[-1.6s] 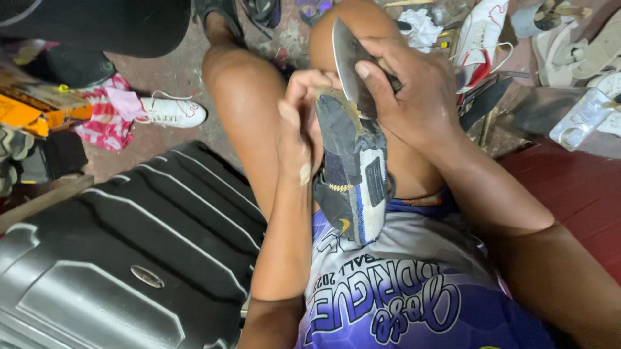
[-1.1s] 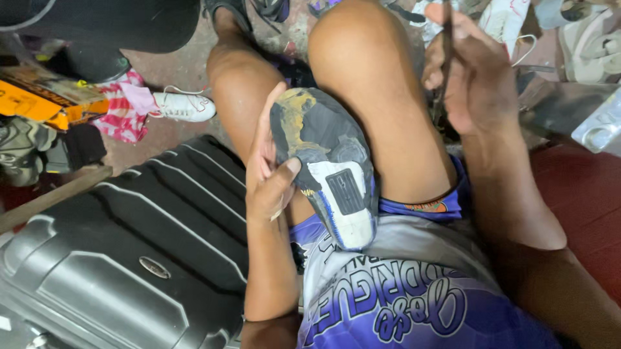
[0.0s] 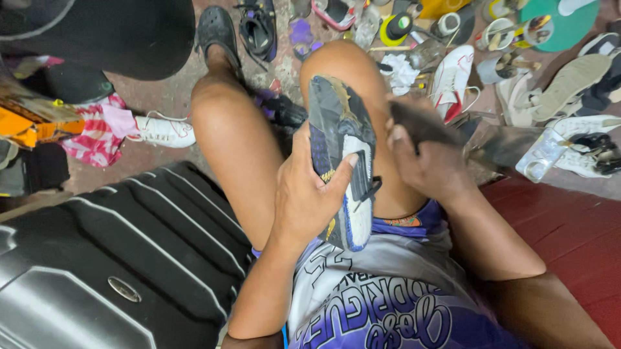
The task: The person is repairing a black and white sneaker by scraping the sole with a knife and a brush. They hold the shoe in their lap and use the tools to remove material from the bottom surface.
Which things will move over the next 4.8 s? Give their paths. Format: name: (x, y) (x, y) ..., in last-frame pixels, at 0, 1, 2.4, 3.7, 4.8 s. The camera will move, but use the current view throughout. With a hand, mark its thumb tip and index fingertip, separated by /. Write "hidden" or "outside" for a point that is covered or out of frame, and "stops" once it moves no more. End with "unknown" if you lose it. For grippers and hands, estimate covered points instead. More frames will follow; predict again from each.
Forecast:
black and white sneaker: (342, 162) (313, 168) (344, 189) (327, 186) (341, 185)
wide curved-blade knife: (422, 124) (408, 66) (373, 73) (413, 82) (361, 120)
left hand: (352, 159)/(321, 115) (299, 156)/(302, 118) (303, 175)/(326, 113) (281, 112)/(306, 118) (311, 113)/(330, 112)
right hand: (397, 129)/(391, 116) (382, 93)/(368, 83) (334, 119)/(333, 83) (411, 94)/(398, 80) (363, 112)/(377, 108)

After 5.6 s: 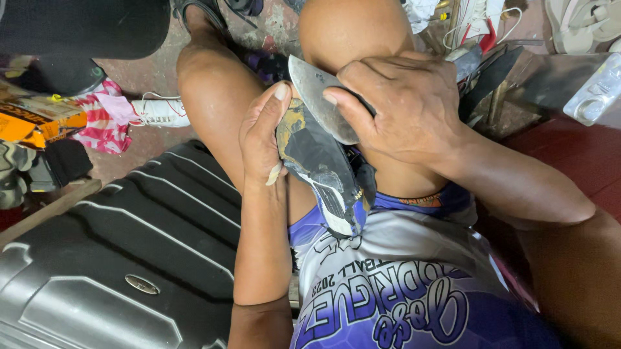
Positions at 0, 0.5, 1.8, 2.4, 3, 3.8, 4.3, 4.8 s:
wide curved-blade knife: (332, 100) (345, 127) (352, 143) (337, 122) (360, 149) (350, 140) (363, 152) (349, 142)
left hand: (278, 89)/(305, 90) (283, 88)/(307, 101) (295, 85)/(316, 104) (291, 85)/(311, 97) (301, 85)/(322, 106) (299, 80)/(322, 101) (294, 81)/(318, 101) (293, 82)/(317, 99)
right hand: (329, 96)/(354, 93) (341, 122)/(357, 109) (349, 140)/(369, 124) (336, 116)/(360, 109) (358, 145)/(379, 131) (347, 133)/(371, 124) (360, 144)/(383, 134) (349, 133)/(369, 126)

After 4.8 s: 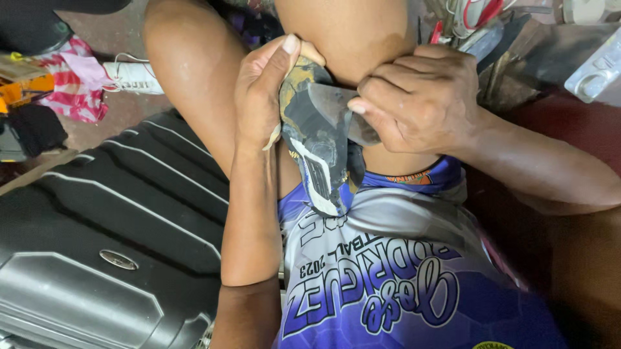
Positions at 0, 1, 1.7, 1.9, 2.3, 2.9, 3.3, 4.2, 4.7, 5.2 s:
black and white sneaker: (320, 139) (315, 143) (282, 103) (300, 79) (339, 38) (343, 43) (346, 52) (331, 56) (331, 88) (326, 98)
wide curved-blade knife: (351, 111) (493, 39) (337, 86) (351, 62) (366, 28) (368, 21) (391, 12) outside (369, 11) (360, 34)
left hand: (291, 38)/(317, 61) (244, 39)/(281, 52) outside outside (322, 39)/(301, 45) (309, 29)/(306, 58) (253, 12)/(264, 43) (273, 15)/outside (323, 63)/outside (314, 34)/outside
right hand: (352, 100)/(374, 93) outside/(456, 49) (306, 149)/(315, 84) (313, 118)/(337, 62) (328, 81)/(349, 13) (331, 81)/(348, 21) (345, 73)/outside (372, 35)/outside (358, 32)/(326, 17) (339, 37)/(316, 35)

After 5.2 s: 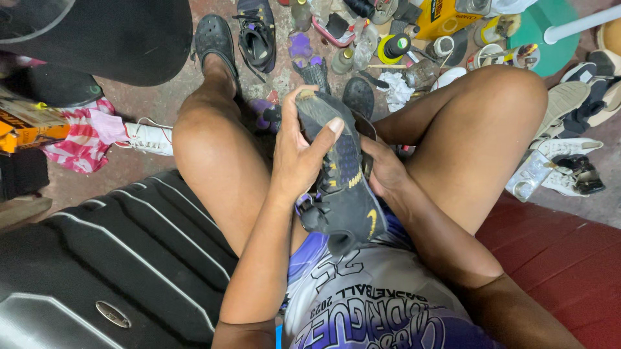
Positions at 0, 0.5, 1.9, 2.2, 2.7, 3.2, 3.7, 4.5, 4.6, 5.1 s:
black and white sneaker: (337, 173) (329, 201) (324, 236) (325, 237) (325, 236) (319, 232) (316, 231) (312, 234) stops
wide curved-blade knife: (365, 131) (383, 113) (355, 117) (352, 120) (351, 127) (352, 126) (349, 130) (350, 145) (352, 147) (346, 137)
left hand: (339, 127)/(314, 88) (338, 135)/(327, 105) (340, 150)/(356, 136) (344, 151)/(360, 139) (341, 153)/(357, 144) (335, 147)/(351, 135) (331, 147)/(344, 135) (324, 147)/(340, 135) (323, 146)/(337, 133) (325, 144)/(342, 137)
right hand: (350, 130)/(330, 126) (383, 105)/(351, 96) (360, 112)/(379, 114) (360, 115)/(378, 117) (356, 121)/(371, 125) (359, 120)/(375, 125) (356, 128)/(372, 128) (354, 141)/(369, 135) (353, 144)/(372, 138) (352, 133)/(370, 133)

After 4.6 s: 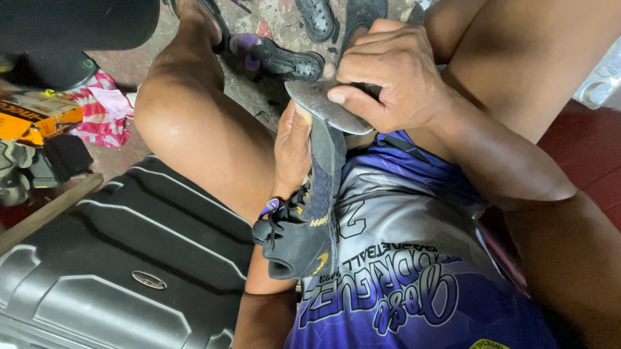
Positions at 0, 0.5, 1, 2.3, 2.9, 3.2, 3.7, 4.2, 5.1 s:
black and white sneaker: (309, 204) (309, 201) (303, 197) (307, 201) (302, 198) (305, 197) (297, 192) (305, 195) (300, 192)
wide curved-blade knife: (332, 104) (323, 93) (319, 69) (314, 88) (321, 96) (317, 91) (325, 110) (309, 82) (313, 98)
left hand: (303, 106)/(322, 83) (305, 104)/(329, 86) (293, 94)/(319, 83) (300, 103)/(319, 81) (289, 95)/(320, 83) (289, 95)/(320, 83) (275, 89)/(308, 76) (292, 93)/(317, 78) (270, 91)/(307, 84)
right hand: (332, 100)/(356, 87) (328, 87)/(352, 80) (330, 60)/(351, 64) (316, 83)/(344, 76) (325, 90)/(352, 84) (321, 87)/(348, 83) (329, 106)/(354, 98) (303, 73)/(333, 71) (312, 92)/(339, 86)

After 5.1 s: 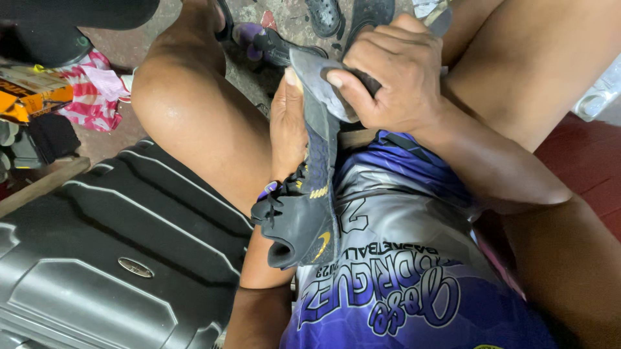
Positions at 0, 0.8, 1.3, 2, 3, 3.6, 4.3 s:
black and white sneaker: (304, 181) (286, 173) (279, 167) (290, 154) (237, 47) (237, 3) (264, 8)
wide curved-blade knife: (328, 82) (353, 50) (387, 17) (349, 29) outside (459, 33) outside
left hand: (281, 74)/(319, 71) (251, 72)/(302, 77) (214, 79)/(286, 66) (294, 76)/(332, 74) (258, 73)/(261, 8) (162, 15)/outside (216, 21)/outside
right hand: (327, 76)/(355, 71) (360, 39)/(367, 53) (359, 42)/(347, 23) (320, 65)/(330, 18) outside (443, 29)/outside outside

